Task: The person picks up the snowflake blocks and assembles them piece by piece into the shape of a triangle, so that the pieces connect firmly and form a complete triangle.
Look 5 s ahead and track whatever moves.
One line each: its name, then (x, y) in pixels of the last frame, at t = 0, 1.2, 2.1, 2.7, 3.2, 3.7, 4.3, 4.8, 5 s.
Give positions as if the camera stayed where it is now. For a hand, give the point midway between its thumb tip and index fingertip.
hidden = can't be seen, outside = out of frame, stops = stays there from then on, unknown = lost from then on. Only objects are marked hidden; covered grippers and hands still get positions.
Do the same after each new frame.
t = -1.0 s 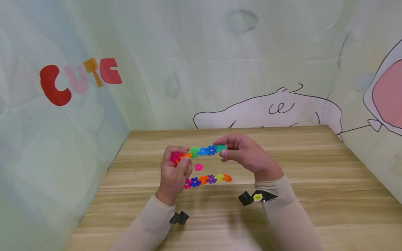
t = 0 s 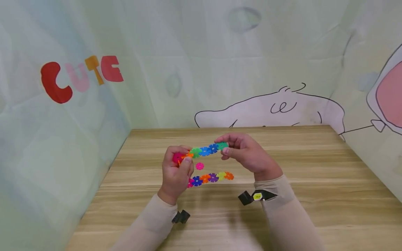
pink snowflake block: (200, 166) (200, 166) (200, 166) (200, 166) (200, 166) (209, 175) (226, 145) (230, 142) (230, 142)
left hand: (181, 155) (180, 148) (181, 148) (177, 147) stops
right hand: (211, 147) (202, 148) (202, 149) (201, 160) (197, 172) (203, 176) (214, 146) (221, 141) (220, 142)

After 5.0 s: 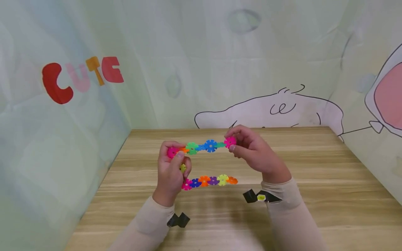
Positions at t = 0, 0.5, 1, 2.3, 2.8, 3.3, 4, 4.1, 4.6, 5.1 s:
multicolored snowflake block assembly: (192, 149) (195, 151) (195, 151) (180, 139) (194, 144) (196, 146) (200, 148) (201, 148) (202, 149) (206, 152)
pink snowflake block: (231, 142) (233, 144) (233, 145) (213, 121) (226, 125) (227, 125) stops
left hand: (177, 148) (180, 150) (180, 152) (164, 143) (180, 147) (183, 148) (187, 150) (187, 150) (189, 154) (196, 154)
right hand: (220, 142) (212, 147) (211, 149) (205, 139) (210, 137) (210, 137) (218, 127) stops

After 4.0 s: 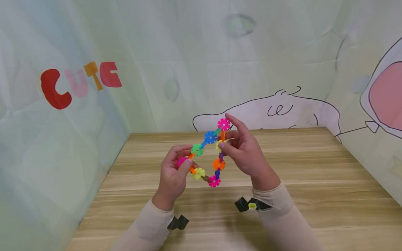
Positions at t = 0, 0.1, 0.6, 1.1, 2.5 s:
multicolored snowflake block assembly: (197, 150) (198, 150) (199, 152) (203, 155) (215, 168)
pink snowflake block: (224, 125) (224, 125) (224, 125) (225, 126) (222, 147)
left hand: (184, 153) (184, 153) (187, 156) (193, 156) (204, 173)
right hand: (215, 129) (215, 129) (216, 129) (217, 129) (227, 174)

